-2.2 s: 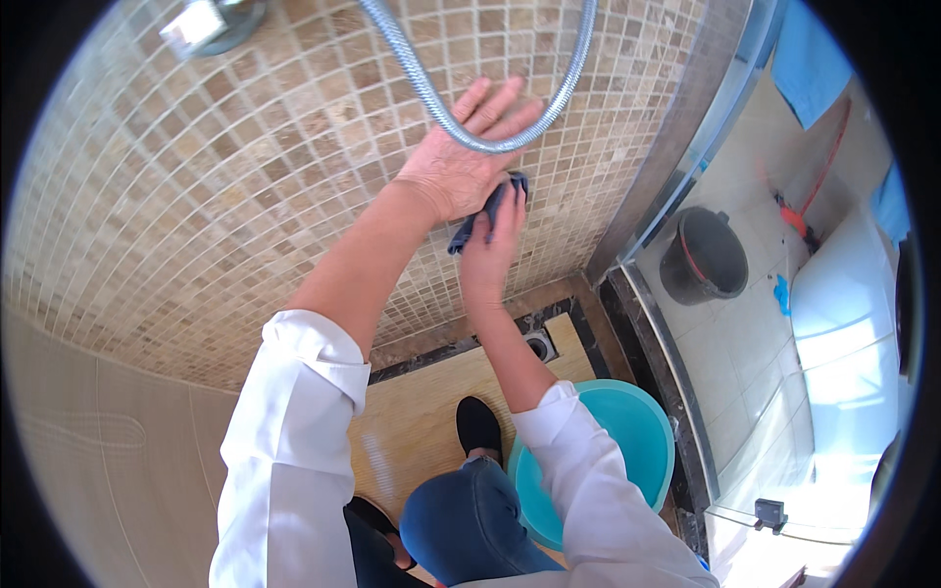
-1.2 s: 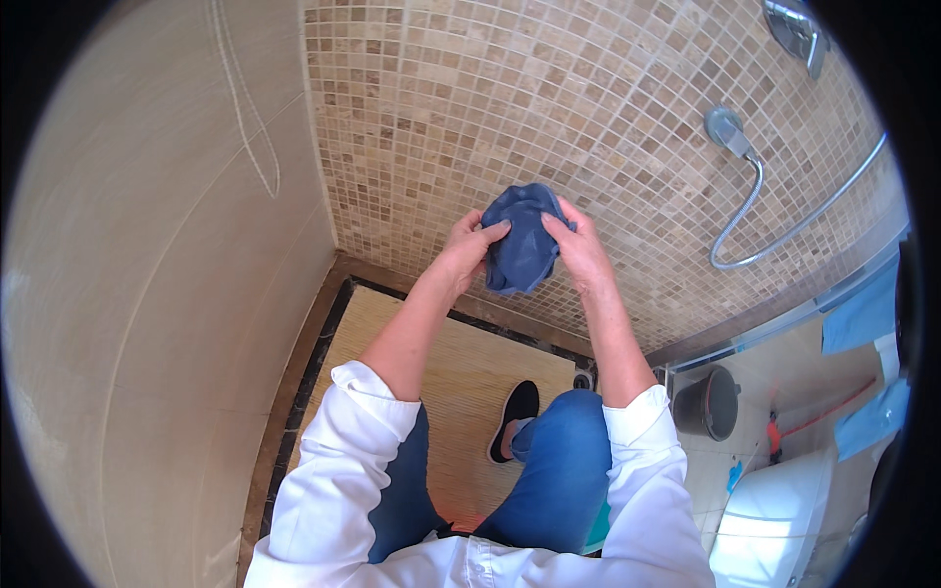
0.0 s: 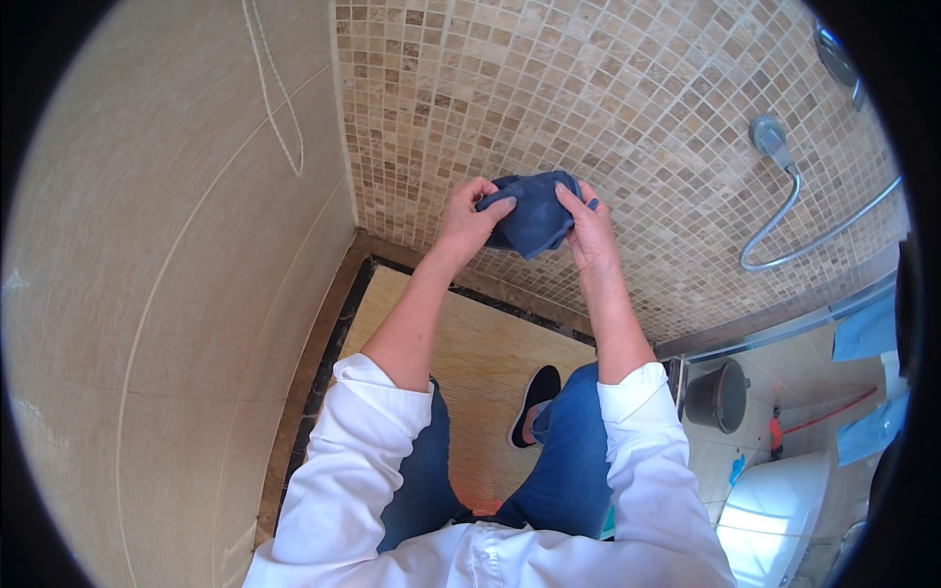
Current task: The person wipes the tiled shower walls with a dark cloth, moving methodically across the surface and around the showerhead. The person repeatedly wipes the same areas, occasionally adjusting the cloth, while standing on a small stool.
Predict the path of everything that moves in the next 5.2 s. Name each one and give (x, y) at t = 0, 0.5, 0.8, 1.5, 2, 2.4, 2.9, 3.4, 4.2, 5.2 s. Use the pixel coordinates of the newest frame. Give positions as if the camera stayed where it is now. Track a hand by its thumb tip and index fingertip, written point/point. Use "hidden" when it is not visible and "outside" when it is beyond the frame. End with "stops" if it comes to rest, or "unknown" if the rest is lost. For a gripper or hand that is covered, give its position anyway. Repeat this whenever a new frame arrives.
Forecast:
dark blue cloth: (532, 212) (526, 214) (493, 220) (509, 231) (521, 227) (546, 236) (547, 223) (581, 193) (687, 113) (629, 36)
left hand: (513, 204)/(501, 201) (494, 187)/(491, 187) (476, 184)/(475, 186) (485, 200)/(479, 201) (490, 183)/(507, 191) (520, 191)/(526, 192) (529, 176)/(531, 170) (559, 142)/(555, 148) (584, 113)/(584, 125) (537, 103)/(535, 89)
right hand: (555, 186)/(554, 177) (559, 191)/(562, 175) (513, 215)/(527, 179) (535, 215)/(532, 208) (554, 197)/(549, 193) (573, 203)/(566, 208) (574, 216)/(556, 200) (618, 184)/(600, 175) (635, 114)/(679, 118) (583, 71)/(599, 34)

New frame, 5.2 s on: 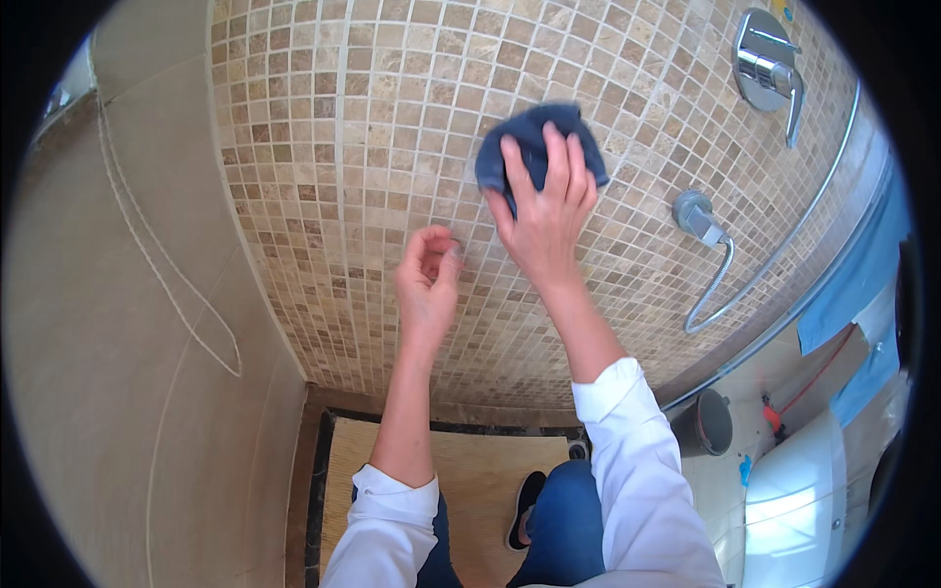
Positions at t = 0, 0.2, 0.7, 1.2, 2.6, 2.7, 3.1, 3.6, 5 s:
dark blue cloth: (540, 151) (514, 212) (466, 230) (455, 247) (401, 273) (394, 272) (405, 303) (396, 328) (347, 366)
left hand: (457, 252)/(453, 237) (450, 247)/(442, 232) (431, 252)/(422, 249) (424, 278)/(416, 264) (390, 300)/(378, 296) (385, 301)/(367, 295) (407, 335)/(382, 312) (402, 352)/(372, 337) (348, 383)/(330, 368)
right hand: (497, 205)/(508, 162) (477, 245)/(476, 206) (438, 262)/(432, 228) (434, 278)/(417, 250) (421, 308)/(394, 288) (409, 305)/(381, 286) (422, 324)/(393, 310) (412, 350)/(388, 336) (366, 384)/(349, 371)

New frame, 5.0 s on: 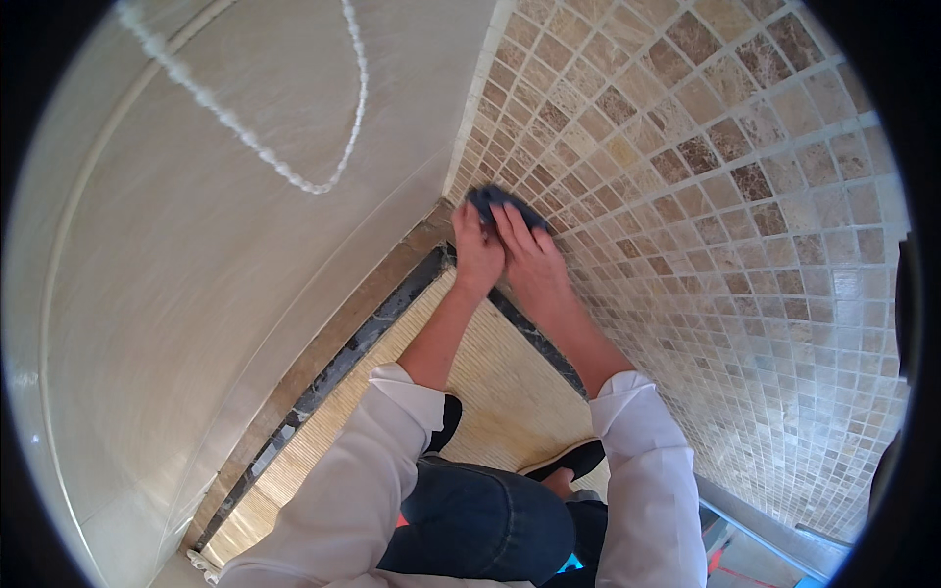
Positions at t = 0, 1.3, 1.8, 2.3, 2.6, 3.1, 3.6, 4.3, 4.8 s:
dark blue cloth: (503, 210) (527, 187) (527, 152) (558, 137) (551, 118) (573, 157) (632, 174) (627, 114) (559, 85)
left hand: (486, 230)/(476, 195) (508, 212)/(493, 157) (521, 203)/(493, 146) (541, 187)/(512, 115) (534, 165)/(498, 100) (596, 221)/(587, 159) (632, 249)/(658, 195) (624, 190)/(646, 123) (574, 140)/(540, 56)
right hand: (512, 252)/(503, 221) (530, 234)/(526, 199) (527, 204)/(520, 162) (558, 196)/(557, 152) (544, 176)/(544, 128) (593, 238)/(599, 194) (644, 253)/(658, 212) (641, 203)/(654, 153) (572, 156)/(579, 105)

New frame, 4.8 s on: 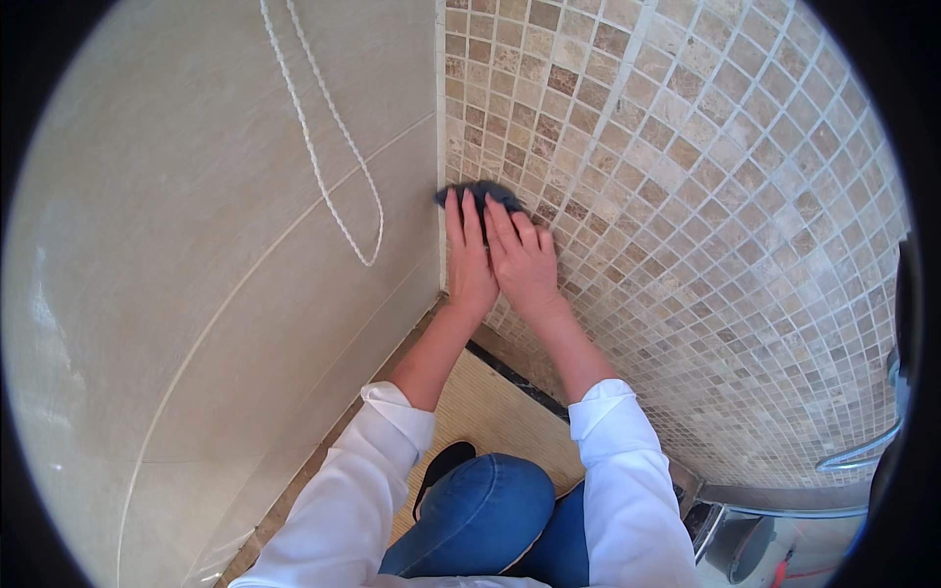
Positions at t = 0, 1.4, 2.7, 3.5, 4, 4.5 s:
dark blue cloth: (479, 200) (556, 239) (558, 196) (505, 158) (480, 104) (578, 153)
left hand: (498, 230)/(466, 186) (556, 293)/(561, 242) (583, 232)/(547, 185) (542, 171)/(486, 135) (505, 95)/(443, 92) (614, 205)/(590, 144)
right hand: (496, 239)/(492, 208) (582, 283)/(575, 247) (587, 260)/(584, 219) (569, 236)/(549, 188) (570, 220)/(557, 172) (602, 218)/(608, 182)

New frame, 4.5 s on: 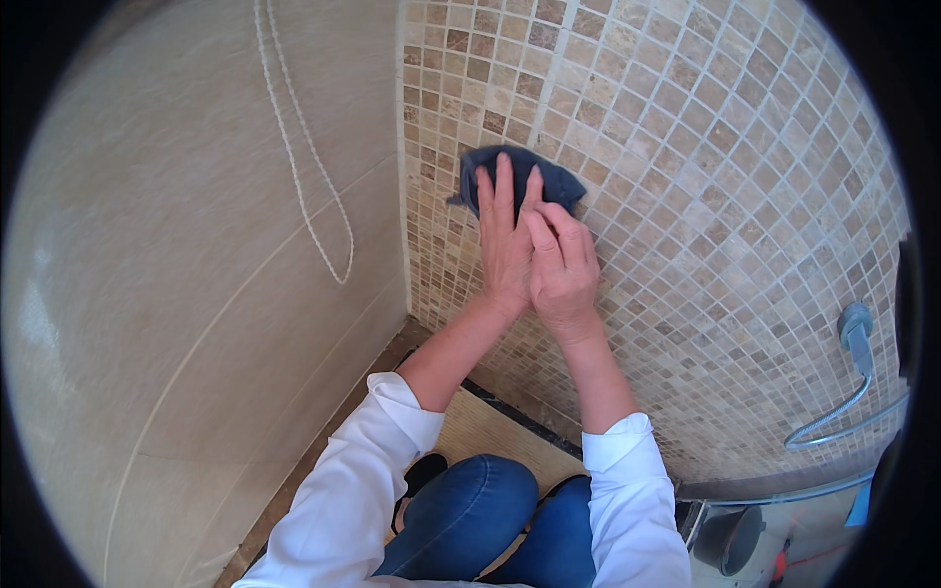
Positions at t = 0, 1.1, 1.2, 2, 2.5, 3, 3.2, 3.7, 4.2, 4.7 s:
dark blue cloth: (518, 179) (590, 228) (592, 232) (575, 257) (645, 229) (620, 230) (584, 251) (552, 212) (518, 158) (471, 113)
left hand: (552, 222)/(528, 171) (576, 275)/(593, 244) (581, 275)/(596, 250) (557, 295)/(577, 271) (603, 288)/(631, 251) (598, 282)/(605, 240) (579, 286)/(581, 249) (553, 249)/(544, 206) (535, 214)/(510, 165) (497, 187)/(458, 145)
right hand: (537, 233)/(537, 202) (609, 272)/(612, 241) (612, 275)/(614, 245) (598, 302)/(595, 272) (654, 274)/(662, 246) (631, 273)/(632, 235) (600, 285)/(595, 251) (570, 243)/(560, 206) (537, 187)/(522, 148) (475, 144)/(454, 103)

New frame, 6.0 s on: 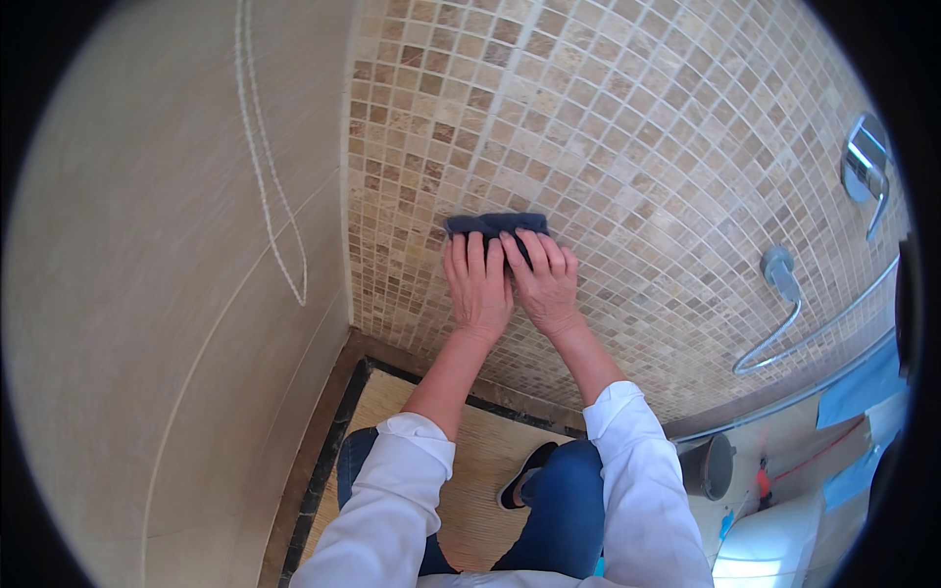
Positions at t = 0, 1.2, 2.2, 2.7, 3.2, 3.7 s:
dark blue cloth: (497, 231) (578, 287) (610, 310) (667, 333) (672, 307) (632, 281)
left hand: (506, 263)/(496, 232) (562, 322)/(578, 297) (580, 334)/(599, 320) (612, 355)/(646, 336) (590, 316)/(620, 291) (576, 294)/(596, 266)
right hand: (514, 261)/(506, 232) (592, 308)/(597, 289) (597, 318)/(629, 313) (651, 330)/(677, 328) (655, 307)/(684, 303) (604, 285)/(626, 265)

